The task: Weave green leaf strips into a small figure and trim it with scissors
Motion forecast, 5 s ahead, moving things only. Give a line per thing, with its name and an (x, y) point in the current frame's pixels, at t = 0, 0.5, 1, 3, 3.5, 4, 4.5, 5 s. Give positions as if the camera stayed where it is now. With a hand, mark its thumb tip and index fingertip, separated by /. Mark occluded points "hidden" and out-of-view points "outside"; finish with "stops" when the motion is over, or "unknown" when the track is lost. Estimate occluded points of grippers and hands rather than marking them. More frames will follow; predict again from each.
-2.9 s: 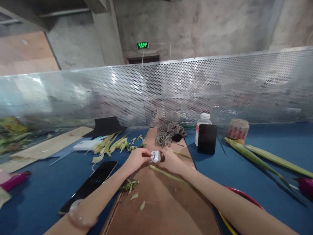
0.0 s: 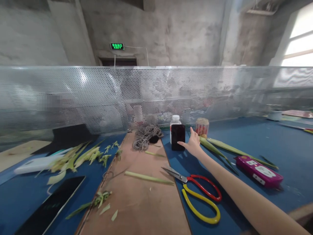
small woven green leaf figure: (99, 199) (99, 199) (99, 199) (111, 194) (115, 195) (115, 191) (120, 178) (117, 176)
right hand: (179, 141)/(190, 128) (177, 142)/(182, 139) (180, 140)/(181, 140) unknown

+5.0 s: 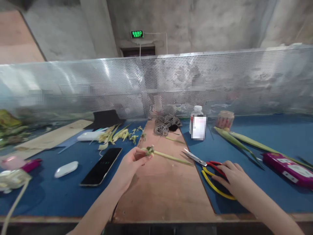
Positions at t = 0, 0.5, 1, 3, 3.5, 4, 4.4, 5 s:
small woven green leaf figure: (150, 151) (148, 150) (146, 148) (141, 147) (148, 142) (150, 144) (151, 145) (152, 145)
scissors with red and yellow handles: (207, 167) (211, 162) (197, 160) hidden (166, 176) stops
left hand: (151, 155)/(146, 155) (149, 154)/(145, 155) (144, 150)/(141, 152) (139, 146)/(139, 144) (150, 145)/(148, 142) (153, 146)/(149, 146) (154, 147)/(150, 148) (155, 149)/(150, 149)
right hand: (212, 173)/(216, 170) (217, 165)/(225, 168) (192, 167)/(190, 162) unknown

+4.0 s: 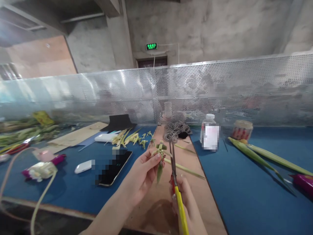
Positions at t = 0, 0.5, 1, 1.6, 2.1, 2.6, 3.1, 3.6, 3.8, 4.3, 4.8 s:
right hand: (171, 192)/(169, 182) (174, 190)/(170, 186) (173, 190)/(169, 185) (172, 190)/(170, 190) (170, 191)/(171, 196) (170, 191)/(171, 197) (169, 191)/(170, 196) (169, 191)/(171, 200) stops

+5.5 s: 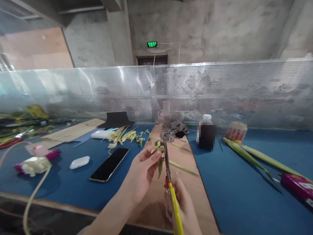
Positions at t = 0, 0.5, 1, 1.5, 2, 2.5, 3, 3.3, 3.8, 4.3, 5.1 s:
small woven green leaf figure: (159, 148) (160, 148) (160, 134) (158, 139) (159, 141) (161, 144) stops
scissors with red and yellow handles: (170, 182) (171, 182) (184, 162) (183, 155) (180, 159) (180, 158) stops
left hand: (162, 151)/(160, 151) (162, 152)/(161, 149) (159, 134)/(160, 134) (159, 139)/(160, 140) (160, 144)/(159, 142) (161, 147)/(162, 146) (161, 147)/(161, 146) (161, 147)/(162, 147) (161, 147)/(161, 147) stops
right hand: (165, 188)/(166, 195) (166, 186)/(167, 192) (180, 163)/(179, 171) (181, 159)/(182, 157) (179, 165)/(178, 158) (181, 166)/(181, 154) stops

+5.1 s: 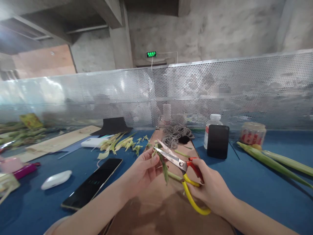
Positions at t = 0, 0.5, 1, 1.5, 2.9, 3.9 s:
right hand: (190, 179)/(190, 168) (189, 178)/(189, 168) (188, 177)/(189, 167) (188, 176)/(190, 167) (189, 177)/(191, 161) (188, 177)/(190, 162)

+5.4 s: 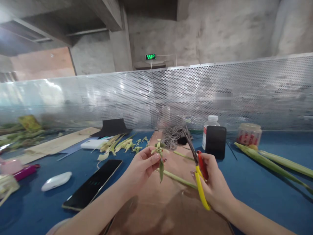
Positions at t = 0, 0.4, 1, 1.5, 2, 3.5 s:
scissors with red and yellow handles: (198, 165) (197, 164) (183, 177) (183, 177) (183, 177) (181, 179)
right hand: (193, 170)/(195, 159) (192, 169)/(190, 169) (177, 183)/(181, 186) (177, 183)/(181, 185) (177, 181)/(182, 185) (177, 185)/(185, 190)

